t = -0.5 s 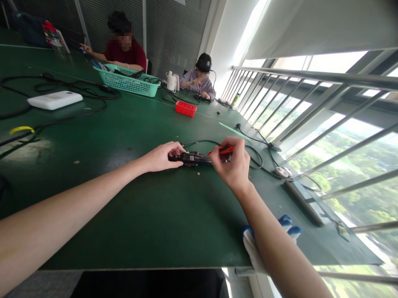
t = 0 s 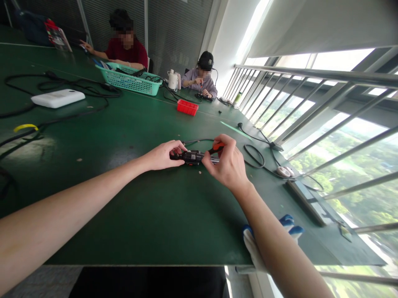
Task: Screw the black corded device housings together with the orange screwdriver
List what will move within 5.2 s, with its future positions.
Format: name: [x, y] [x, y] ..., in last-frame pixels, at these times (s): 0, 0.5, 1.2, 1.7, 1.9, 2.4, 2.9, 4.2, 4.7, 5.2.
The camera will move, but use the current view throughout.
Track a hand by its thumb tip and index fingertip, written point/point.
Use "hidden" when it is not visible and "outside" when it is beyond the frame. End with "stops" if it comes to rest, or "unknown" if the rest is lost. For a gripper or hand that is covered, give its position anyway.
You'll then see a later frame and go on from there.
orange screwdriver: [216, 147] [206, 152] [231, 145] [222, 145] [227, 149] [209, 157] [252, 153] [230, 152] [249, 153] [240, 155]
black corded device: [197, 158] [191, 159] [199, 158] [197, 157] [198, 156] [200, 155] [247, 154] [260, 172] [253, 167] [249, 166]
left hand: [184, 163]/[186, 153] [183, 163]/[186, 153] [184, 163]/[186, 153] [184, 163]/[185, 153] [183, 163]/[185, 153] [186, 158]/[189, 150] [186, 161]/[189, 153] [191, 173]/[198, 164] [185, 164]/[181, 160] [185, 161]/[187, 151]
right hand: [209, 152]/[215, 141] [195, 155]/[205, 147] [223, 147]/[230, 139] [213, 147]/[221, 136] [218, 149]/[220, 142] [202, 162]/[202, 149] [241, 155]/[248, 155] [222, 155]/[228, 150] [243, 153]/[247, 156] [240, 152]/[244, 152]

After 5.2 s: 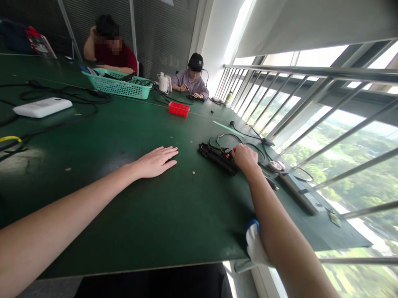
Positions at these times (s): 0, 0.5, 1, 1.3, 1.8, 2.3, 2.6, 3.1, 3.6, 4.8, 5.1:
orange screwdriver: [233, 153] [225, 152] [250, 149] [245, 153] [239, 156] [216, 155] [198, 162] [181, 170] [196, 159] [191, 165] [202, 155]
black corded device: [241, 164] [260, 175] [260, 175] [238, 157] [233, 155] [208, 152] [190, 157] [197, 160] [185, 159] stops
black housing cover: [218, 159] [215, 155] [243, 144] [237, 154] hidden hidden hidden hidden hidden hidden hidden
left hand: [178, 163]/[181, 154] [181, 170]/[183, 155] [179, 165]/[183, 156] [179, 165]/[183, 156] [182, 171]/[190, 163] [181, 154]/[182, 147] [182, 159]/[184, 150] [176, 161]/[183, 148] [178, 164]/[185, 150] [177, 160]/[180, 149] [178, 163]/[180, 153]
right hand: [233, 151]/[237, 151] [213, 156]/[219, 152] [241, 156]/[245, 148] [236, 161]/[242, 156] [237, 158]/[238, 158] [212, 157]/[210, 146] [193, 162]/[188, 149] [177, 169]/[177, 168] [192, 160]/[189, 158] [187, 165]/[183, 161] [196, 155]/[194, 151]

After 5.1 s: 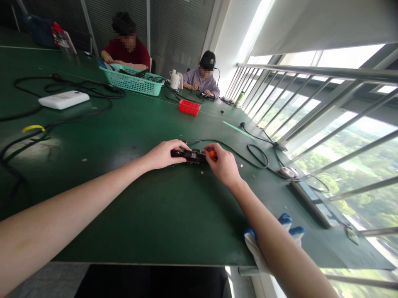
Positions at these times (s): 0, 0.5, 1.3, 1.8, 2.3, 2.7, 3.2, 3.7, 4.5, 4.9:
orange screwdriver: [212, 154] [210, 153] [213, 154] [209, 156] [204, 159] [195, 166] [193, 165] [204, 158] [213, 149] [224, 149]
left hand: [188, 160]/[190, 150] [189, 162]/[193, 152] [189, 161]/[193, 152] [189, 161]/[193, 152] [189, 161]/[194, 152] [190, 158]/[192, 149] [187, 158]/[191, 149] [195, 157]/[194, 151] [187, 154]/[186, 153] [185, 156]/[185, 155]
right hand: [207, 153]/[205, 149] [204, 153]/[201, 152] [206, 153]/[205, 152] [205, 155]/[198, 152] [203, 155]/[197, 152] [191, 165]/[185, 161] [189, 164]/[189, 163] [196, 155]/[193, 154] [208, 152]/[206, 146] [209, 152]/[220, 140]

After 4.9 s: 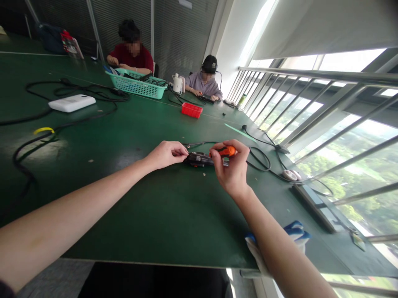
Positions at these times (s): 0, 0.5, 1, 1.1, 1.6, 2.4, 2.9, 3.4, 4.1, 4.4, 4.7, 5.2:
orange screwdriver: [226, 151] [216, 154] [215, 153] [213, 155] [211, 154] [229, 145] [227, 148] [229, 149] [212, 153] [237, 147] [232, 148] [232, 147]
right hand: [212, 154]/[223, 143] [207, 156]/[214, 149] [204, 156]/[211, 150] [204, 156]/[210, 150] [202, 158]/[207, 152] [221, 150]/[228, 138] [218, 151]/[225, 145] [217, 152]/[226, 142] [203, 157]/[207, 147] [227, 147]/[233, 142] [224, 147]/[230, 143] [220, 149]/[233, 134]

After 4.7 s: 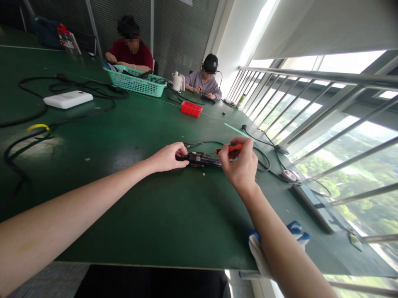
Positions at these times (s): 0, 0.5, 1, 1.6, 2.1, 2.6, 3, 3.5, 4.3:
orange screwdriver: [232, 148] [232, 147] [224, 152] [211, 153] [211, 152] [223, 152] [232, 146] [230, 150] [207, 152]
right hand: [225, 147]/[230, 143] [220, 149]/[233, 134] [218, 150]/[221, 147] [204, 156]/[210, 151] [202, 156]/[208, 147] [214, 152]/[222, 145] [224, 149]/[231, 142] [219, 150]/[228, 143] [204, 157]/[205, 147]

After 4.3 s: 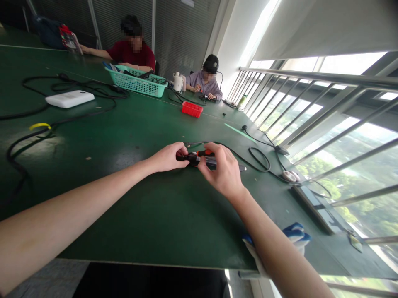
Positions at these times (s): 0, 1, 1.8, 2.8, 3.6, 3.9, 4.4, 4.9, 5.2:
orange screwdriver: [206, 153] [232, 152] [230, 147] [212, 157] [224, 154] [232, 150] [230, 148] [232, 150] [214, 163]
right hand: [204, 158]/[205, 148] [223, 150]/[227, 149] [222, 148]/[229, 143] [204, 156]/[205, 151] [217, 151]/[220, 146] [223, 149]/[229, 142] [221, 149]/[228, 142] [224, 153]/[222, 149] [208, 168]/[205, 154]

